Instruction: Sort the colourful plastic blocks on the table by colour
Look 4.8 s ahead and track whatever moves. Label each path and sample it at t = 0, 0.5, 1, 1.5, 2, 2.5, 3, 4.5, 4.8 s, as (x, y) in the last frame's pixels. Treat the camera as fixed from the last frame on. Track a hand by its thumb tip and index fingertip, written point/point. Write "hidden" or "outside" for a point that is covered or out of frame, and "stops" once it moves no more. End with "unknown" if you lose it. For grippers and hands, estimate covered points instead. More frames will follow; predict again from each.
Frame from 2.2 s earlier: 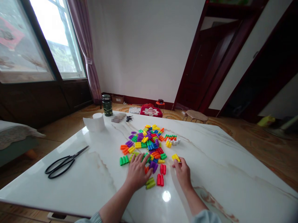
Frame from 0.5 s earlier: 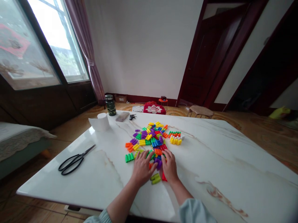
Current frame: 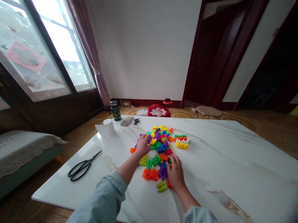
purple plastic block: hidden (154, 141) (153, 144) (153, 155) (153, 155) hidden hidden hidden hidden
yellow plastic block: hidden hidden hidden (148, 148) (153, 149) (156, 153) (153, 153) (164, 159) (164, 161)
left hand: (147, 146)/(151, 135) (150, 143)/(155, 138) (152, 149)/(156, 141) (148, 153)/(150, 146) (156, 149)/(155, 148) (156, 151)/(157, 155) (151, 146)/(151, 150) (163, 158)/(164, 152) (159, 169)/(158, 155)

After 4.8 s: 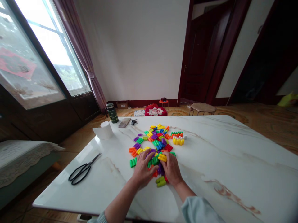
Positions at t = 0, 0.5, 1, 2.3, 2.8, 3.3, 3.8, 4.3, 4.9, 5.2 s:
yellow plastic block: (162, 158) (165, 157) (176, 156) (169, 161) stops
red plastic block: (169, 148) (169, 148) (169, 148) (168, 146) (181, 154) (184, 156) (191, 142) (189, 141) (186, 142) (186, 142)
right hand: (162, 159)/(162, 155) (165, 158)/(166, 151) (175, 156)/(176, 154) (168, 148)/(169, 146) (182, 155)/(180, 154) (187, 158)/(186, 156) (194, 144)/(192, 141) (191, 143)/(190, 140) (171, 167)/(169, 161) (170, 162)/(167, 159)

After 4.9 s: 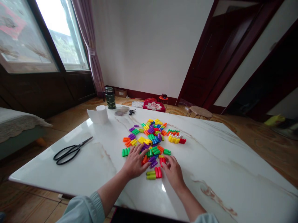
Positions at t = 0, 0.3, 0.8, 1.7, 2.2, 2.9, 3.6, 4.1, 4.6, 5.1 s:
yellow plastic block: (162, 156) (163, 156) (162, 158) (161, 163) stops
green plastic block: (167, 152) (167, 152) hidden hidden hidden hidden (170, 164) (170, 165) (166, 154) (166, 152)
green plastic block: (156, 151) (156, 151) (156, 151) (157, 150) (160, 149) (162, 151) (166, 152) (166, 151) (165, 145) (160, 141)
orange plastic block: (161, 149) (161, 149) (161, 151) (161, 145) (149, 148) stops
red plastic block: (162, 161) (160, 161) (160, 163) (160, 169) stops
right hand: (164, 162)/(162, 157) (164, 158)/(161, 155) (159, 155)/(160, 148) (160, 146)/(161, 144) (157, 151)/(159, 144) (162, 152)/(161, 146) (177, 151)/(168, 149) (178, 152)/(168, 149) (168, 144)/(166, 141) (163, 140)/(161, 137)

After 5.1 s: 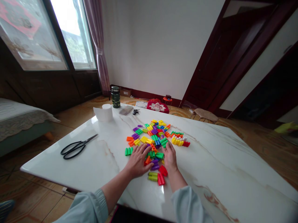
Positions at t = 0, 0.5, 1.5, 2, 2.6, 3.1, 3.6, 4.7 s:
green plastic block: (164, 142) (160, 157) stops
green plastic block: hidden (155, 138) (156, 138) (156, 139) (146, 134) (150, 138) (154, 143) hidden
left hand: (153, 164)/(152, 148) (153, 164)/(151, 146) (153, 141)/(160, 138) (155, 144)/(160, 138) (149, 129)/(148, 131) (155, 142)/(153, 137) (160, 137)/(156, 143) (156, 153)/(159, 150)
right hand: (167, 142)/(165, 138) (169, 153)/(167, 150) (166, 157)/(162, 150) (165, 156)/(162, 150) (165, 156)/(162, 149) (166, 156)/(162, 150) (165, 152)/(163, 148) (163, 155)/(160, 152)

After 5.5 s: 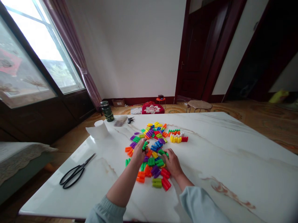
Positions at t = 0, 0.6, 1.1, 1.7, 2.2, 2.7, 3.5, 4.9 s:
green plastic block: (167, 155) (168, 156) (171, 158) (180, 151) (178, 143) (176, 144) stops
green plastic block: (145, 146) (151, 150) (148, 152) (148, 152) (148, 151) (148, 151) (148, 152) (182, 144)
left hand: (146, 138)/(149, 140) (137, 144)/(146, 140) (137, 145)/(145, 140) (138, 145)/(146, 140) (139, 146)/(146, 140) stops
right hand: (165, 154)/(163, 154) (168, 160)/(164, 152) (171, 161)/(169, 149) (177, 150)/(179, 148) (180, 146)/(179, 141) (179, 144)/(176, 141) (180, 143)/(179, 139) (189, 146)/(186, 142)

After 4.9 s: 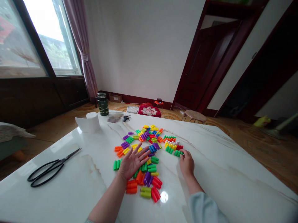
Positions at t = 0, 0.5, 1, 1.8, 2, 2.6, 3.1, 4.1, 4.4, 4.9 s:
green plastic block: (169, 150) (169, 149) (163, 144) (159, 152) stops
green plastic block: (178, 153) (158, 158) (158, 168) (158, 168) (158, 168) (158, 168) (158, 168) hidden hidden hidden
orange plastic block: (161, 131) (161, 131) (161, 131) (161, 131) (161, 131) (161, 130) (159, 130) (135, 149) hidden hidden
red plastic block: (157, 183) (157, 183) (157, 183) (157, 183) (157, 183) (157, 183) (157, 183) (155, 190) (154, 195) (154, 194)
left hand: (134, 148)/(142, 143) (134, 148)/(142, 143) (133, 147)/(142, 143) (140, 147)/(146, 146) (153, 139)/(155, 139) (163, 135)/(161, 129) (161, 134)/(160, 133) (141, 148)/(138, 147) (147, 158)/(145, 147) (150, 204)/(150, 175)
right hand: (183, 156)/(180, 151) (169, 152)/(171, 148) (165, 148)/(167, 146) (162, 173)/(160, 163) (162, 173)/(160, 163) (164, 175)/(161, 163) (163, 173)/(160, 163) (160, 167)/(160, 160) (159, 160)/(155, 161) (155, 185)/(159, 170)

